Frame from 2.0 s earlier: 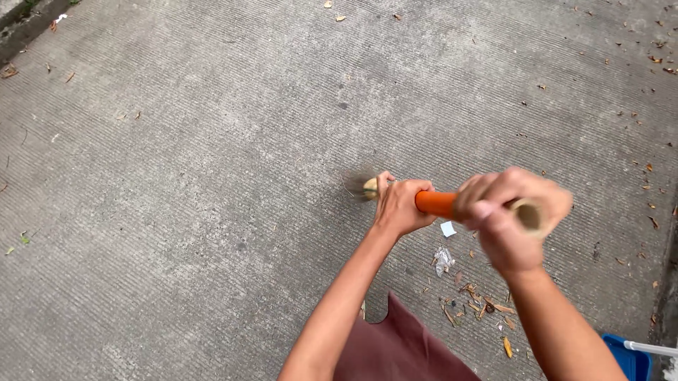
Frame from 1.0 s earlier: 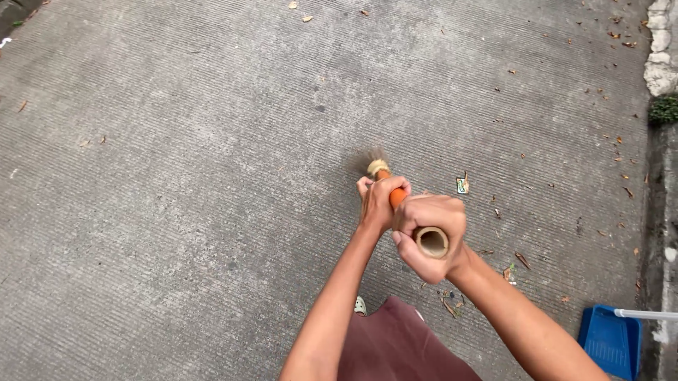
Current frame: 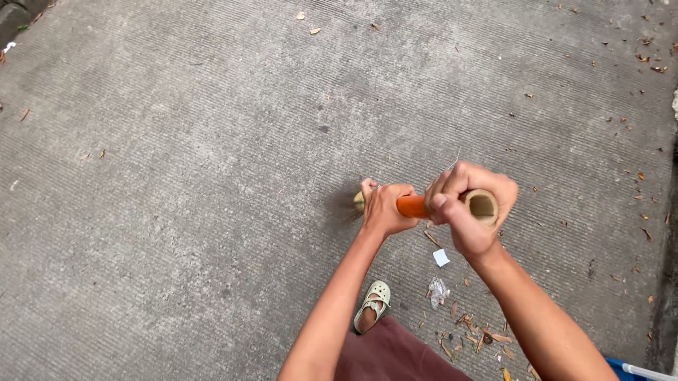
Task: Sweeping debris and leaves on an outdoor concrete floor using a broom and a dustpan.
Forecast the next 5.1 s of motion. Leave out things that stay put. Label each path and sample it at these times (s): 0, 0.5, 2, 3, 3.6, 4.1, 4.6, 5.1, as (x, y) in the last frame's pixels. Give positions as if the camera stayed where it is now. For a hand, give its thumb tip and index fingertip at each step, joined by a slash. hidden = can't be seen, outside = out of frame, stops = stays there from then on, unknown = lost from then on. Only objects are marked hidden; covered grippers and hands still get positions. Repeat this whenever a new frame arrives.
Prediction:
stick broom with orange bamboo handle: (407, 205) (397, 207) outside outside outside outside outside outside
left hand: (418, 212)/(409, 210) (403, 217)/(404, 213) outside outside outside outside outside outside
right hand: (445, 194)/(455, 208) (532, 149)/(528, 168) outside outside outside outside outside outside

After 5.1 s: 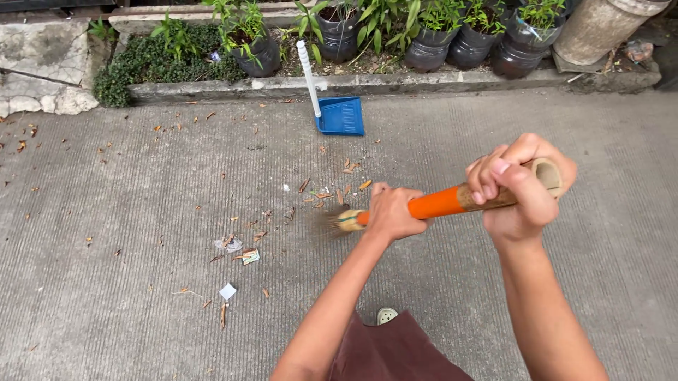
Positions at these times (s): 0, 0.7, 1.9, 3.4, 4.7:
stick broom with orange bamboo handle: (417, 208) (384, 215) (386, 245) (411, 227) (430, 245)
left hand: (422, 219)/(419, 217) (381, 225)/(382, 221) (353, 239)/(340, 221) (316, 248)/(311, 243) (285, 247)/(281, 240)
right hand: (513, 167)/(513, 184) (476, 196)/(477, 207) (384, 256)/(391, 235) (415, 252)/(418, 245) (422, 263)/(428, 264)

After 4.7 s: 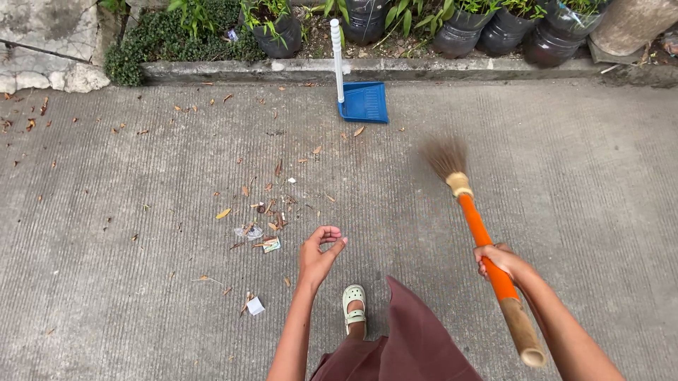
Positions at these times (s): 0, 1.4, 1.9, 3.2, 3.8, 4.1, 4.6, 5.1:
stick broom with orange bamboo handle: (482, 238) (417, 258) (449, 224) (525, 124) (472, 124) (469, 84) (404, 78) (377, 65)
left hand: (345, 240)/(338, 232) (343, 231)/(338, 226) (339, 218)/(336, 215) (407, 131)/(404, 129) (400, 119)/(396, 118) (391, 98)/(390, 99) (349, 54)/(341, 56) (344, 60)/(336, 46)
right hand: (473, 256)/(479, 258) (424, 278)/(426, 272) (454, 237)/(457, 240) (530, 141)/(532, 142) (474, 139)/(480, 141) (458, 94)/(462, 99) (396, 78)/(396, 79) (366, 66)/(368, 69)

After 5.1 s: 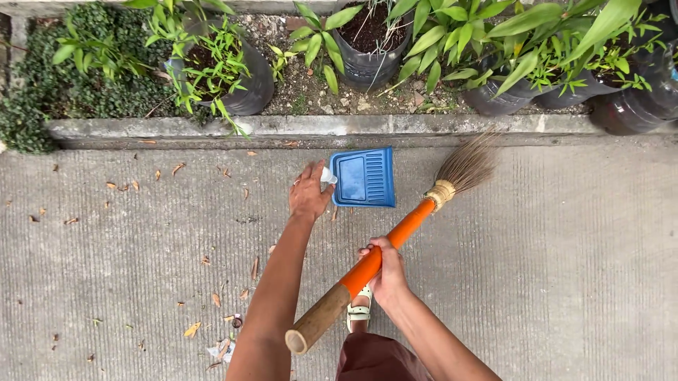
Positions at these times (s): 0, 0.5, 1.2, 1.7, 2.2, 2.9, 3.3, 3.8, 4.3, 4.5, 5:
stick broom with orange bamboo handle: (392, 241) (408, 255) (485, 311) outside (437, 341) outside outside outside outside outside outside
blue dustpan with white handle: (360, 178) (360, 173) (322, 224) (289, 293) (295, 358) (256, 370) (224, 354) (222, 376) (224, 370) (220, 367) (230, 359)
left hand: (333, 188)/(320, 159) (329, 225)/(309, 219) (313, 315)/(320, 314) outside outside outside outside outside outside outside outside
right hand: (373, 240)/(376, 247) (390, 254)/(391, 261) (471, 324)/(476, 328) outside (421, 355)/(423, 353) outside outside outside outside outside outside

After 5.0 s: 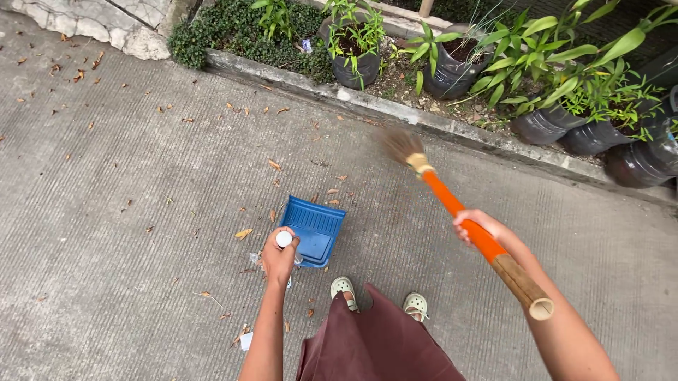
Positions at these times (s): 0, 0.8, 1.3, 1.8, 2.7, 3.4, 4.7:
stick broom with orange bamboo handle: (459, 212) (390, 220) (465, 204) (378, 165) (452, 129) (424, 97) (377, 132)
blue dustpan with white handle: (310, 231) (297, 241) (312, 223) (319, 190) (348, 157) (333, 181) (275, 217)
left hand: (298, 239)/(293, 237) (289, 245)/(285, 242) (296, 232)/(293, 229) (305, 208)/(301, 205) (334, 170)/(331, 167) (326, 176)/(320, 179) (266, 227)/(261, 227)
right hand: (453, 221)/(462, 227) (390, 227)/(394, 230) (450, 211)/(453, 214) (368, 172)/(371, 172) (451, 143)/(456, 144) (428, 104)/(428, 107) (379, 143)/(378, 139)

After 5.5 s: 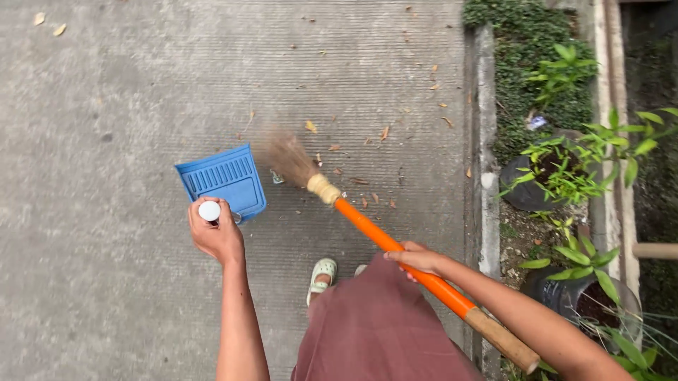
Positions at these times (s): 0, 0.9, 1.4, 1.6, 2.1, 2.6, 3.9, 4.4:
stick broom with orange bamboo handle: (394, 249) (393, 226) (405, 223) (405, 228) (421, 312) (456, 251) (506, 307) (529, 258)
blue dustpan with white handle: (225, 187) (226, 232) (228, 238) (237, 243) (225, 246) (271, 255) (307, 261) (331, 216)
left hand: (222, 201)/(216, 204) (214, 231)/(207, 234) (214, 233)/(208, 235) (214, 237)/(207, 239) (220, 244)/(213, 246) (248, 247)/(243, 249) (311, 217)/(302, 212) (312, 210)/(307, 207)
right hand: (384, 255)/(391, 255) (380, 230)/(393, 231) (390, 226)/(408, 230) (387, 231)/(408, 234) (408, 325)/(418, 316) (440, 259)/(462, 262) (490, 317)/(498, 314) (507, 257)/(527, 263)

